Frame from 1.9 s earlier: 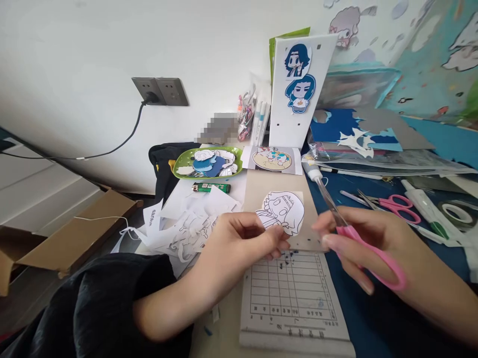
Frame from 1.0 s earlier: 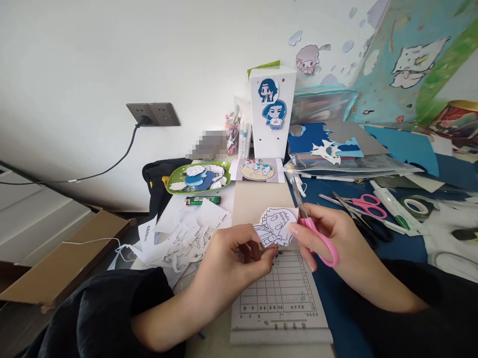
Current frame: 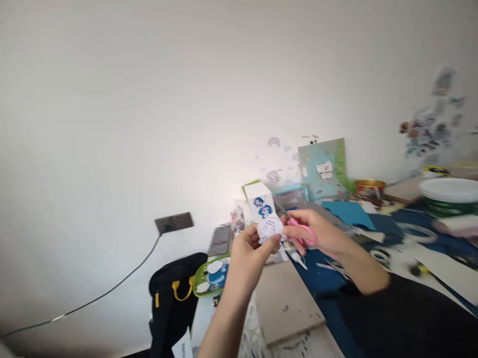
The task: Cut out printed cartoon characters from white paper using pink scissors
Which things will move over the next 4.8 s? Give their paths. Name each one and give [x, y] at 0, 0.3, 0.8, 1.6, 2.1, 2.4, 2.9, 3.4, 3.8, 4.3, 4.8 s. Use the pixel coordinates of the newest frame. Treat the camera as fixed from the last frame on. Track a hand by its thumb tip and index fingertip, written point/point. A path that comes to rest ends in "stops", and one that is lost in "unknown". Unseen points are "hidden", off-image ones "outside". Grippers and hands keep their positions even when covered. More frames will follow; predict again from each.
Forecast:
pink-handled scissors: [292, 223] [288, 219] [301, 218] [296, 216] [324, 197] [312, 204] [309, 216] [301, 217] [300, 234] [304, 241] [304, 242]
white paper cartoon character cutout: [270, 232] [264, 229] [276, 227] [261, 226] [273, 233] [281, 234] [288, 240] [284, 232] [276, 233] [278, 239] [279, 240]
left hand: [288, 233]/[284, 230] [284, 226]/[278, 228] [296, 234]/[289, 226] [275, 218]/[274, 217] [282, 220]/[281, 224] [284, 221]/[281, 227] [284, 223]/[285, 232] [279, 218]/[280, 227] [269, 219]/[272, 227] [274, 226]/[275, 235] [275, 228]/[276, 238]
right hand: [283, 230]/[289, 235] [280, 238]/[291, 237] [289, 230]/[301, 235] [296, 226]/[286, 215] [305, 205]/[302, 210] [298, 212]/[291, 221] [294, 230]/[295, 237] [295, 232]/[290, 228] [292, 253]/[315, 239] [298, 260]/[320, 244] [301, 256]/[322, 245]

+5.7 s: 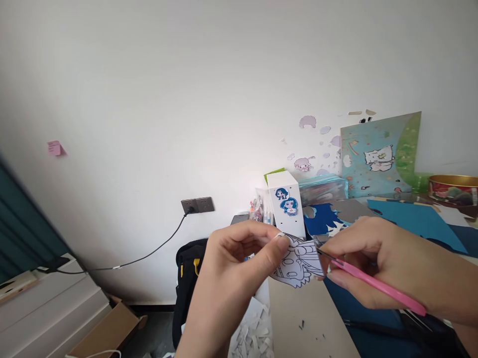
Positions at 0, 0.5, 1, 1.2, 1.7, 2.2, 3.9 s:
white paper cartoon character cutout: [296, 261] [294, 264] [290, 252] [289, 251] [292, 259] [294, 264] [284, 256]
left hand: [289, 237]/[290, 248] [291, 241]/[290, 254] [289, 228]/[288, 241] [287, 226]/[289, 242] [294, 236]/[294, 252] [297, 239]/[293, 253] [292, 230]/[296, 249]
right hand: [334, 283]/[366, 276] [349, 287]/[355, 294] [335, 274]/[351, 282] [330, 275]/[342, 283] [327, 287]/[346, 293] [330, 285]/[356, 286] [336, 284]/[334, 291]

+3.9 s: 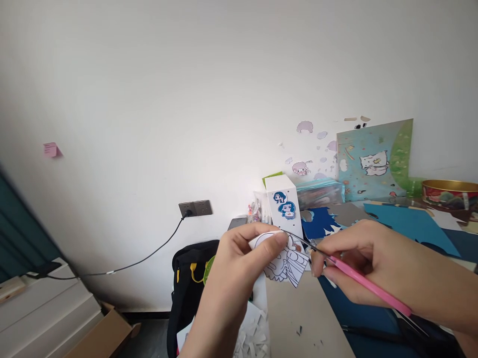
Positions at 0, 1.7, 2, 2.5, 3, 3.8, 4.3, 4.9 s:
pink-handled scissors: [334, 261] [337, 264] [337, 265] [332, 246] [321, 238] [329, 227] [334, 222] [322, 273]
white paper cartoon character cutout: [282, 258] [282, 264] [281, 265] [281, 259] [277, 247] [290, 254] [286, 240] [256, 233]
left hand: [289, 232]/[293, 251] [292, 240]/[292, 257] [293, 241]/[292, 258] [294, 243]/[292, 252] [302, 236]/[302, 254] [313, 255]/[304, 276] [313, 250]/[309, 269] [286, 235]/[284, 266]
right hand: [333, 285]/[331, 292] [332, 283]/[329, 295] [341, 298]/[335, 304] [303, 271]/[307, 262] [294, 249]/[310, 262] [303, 236]/[316, 255] [302, 225]/[318, 248] [305, 329]/[303, 296]

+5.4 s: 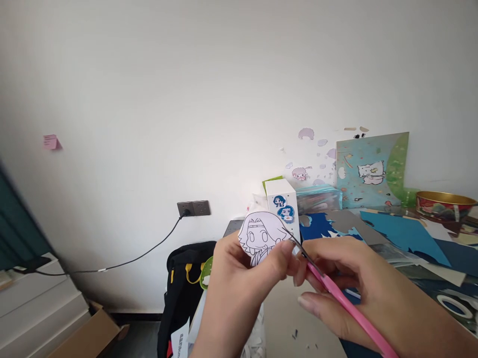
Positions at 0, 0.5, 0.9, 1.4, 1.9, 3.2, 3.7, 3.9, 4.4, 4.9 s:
pink-handled scissors: [321, 275] [315, 272] [327, 242] [335, 253] [336, 277] [337, 278] [336, 275] [331, 265] [340, 277] [345, 281]
white paper cartoon character cutout: [264, 238] [257, 234] [274, 237] [275, 251] [274, 254] [275, 261] [275, 257] [272, 241] [271, 239] [274, 242]
left hand: [292, 238]/[293, 264] [284, 228]/[284, 241] [302, 232]/[306, 240] [294, 235]/[294, 254] [297, 241]/[288, 263] [296, 244]/[290, 264] [294, 244]/[291, 259] [297, 236]/[300, 254] [295, 238]/[295, 263] [306, 248]/[304, 275]
right hand: [302, 303]/[306, 295] [297, 286]/[294, 287] [296, 250]/[309, 258] [302, 260]/[315, 263] [322, 303]/[309, 298] [341, 308]/[329, 314] [334, 297]/[321, 305] [331, 284]/[324, 288] [329, 309]/[319, 305] [330, 307]/[317, 300]

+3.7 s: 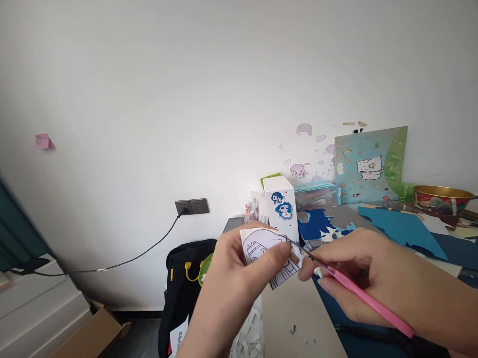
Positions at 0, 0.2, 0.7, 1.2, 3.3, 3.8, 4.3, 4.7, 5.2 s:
pink-handled scissors: [333, 271] [328, 261] [337, 273] [341, 278] hidden [338, 273] [352, 258] [363, 246] [337, 238]
white paper cartoon character cutout: [270, 255] [267, 238] [265, 237] [269, 240] [275, 234] [273, 233] [271, 231] [269, 226] [267, 219]
left hand: [290, 241]/[286, 256] [292, 233]/[295, 251] [290, 235]/[290, 261] [301, 245]/[299, 272] [298, 256]/[299, 285] [297, 249]/[294, 279] [296, 246]/[290, 279] [293, 239]/[289, 272] [288, 229]/[291, 248]
right hand: [331, 293]/[317, 301] [327, 280]/[321, 285] [325, 306]/[315, 302] [326, 304]/[313, 297] unknown

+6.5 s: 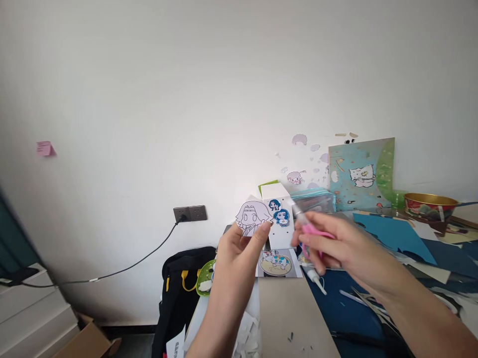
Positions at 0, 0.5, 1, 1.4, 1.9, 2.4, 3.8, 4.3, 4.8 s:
pink-handled scissors: [308, 228] [326, 225] [333, 253] [342, 283] [342, 288] [334, 287] [333, 285] [330, 283] hidden
white paper cartoon character cutout: [253, 219] [282, 232] [239, 218] [256, 226] [258, 229] stops
left hand: [276, 222]/[279, 224] [299, 244]/[296, 269] [255, 229]/[247, 259] [273, 236]/[265, 271] [277, 242]/[270, 271] [274, 244]/[264, 277] [277, 245]/[270, 281] [275, 244]/[268, 278] [278, 242]/[275, 274]

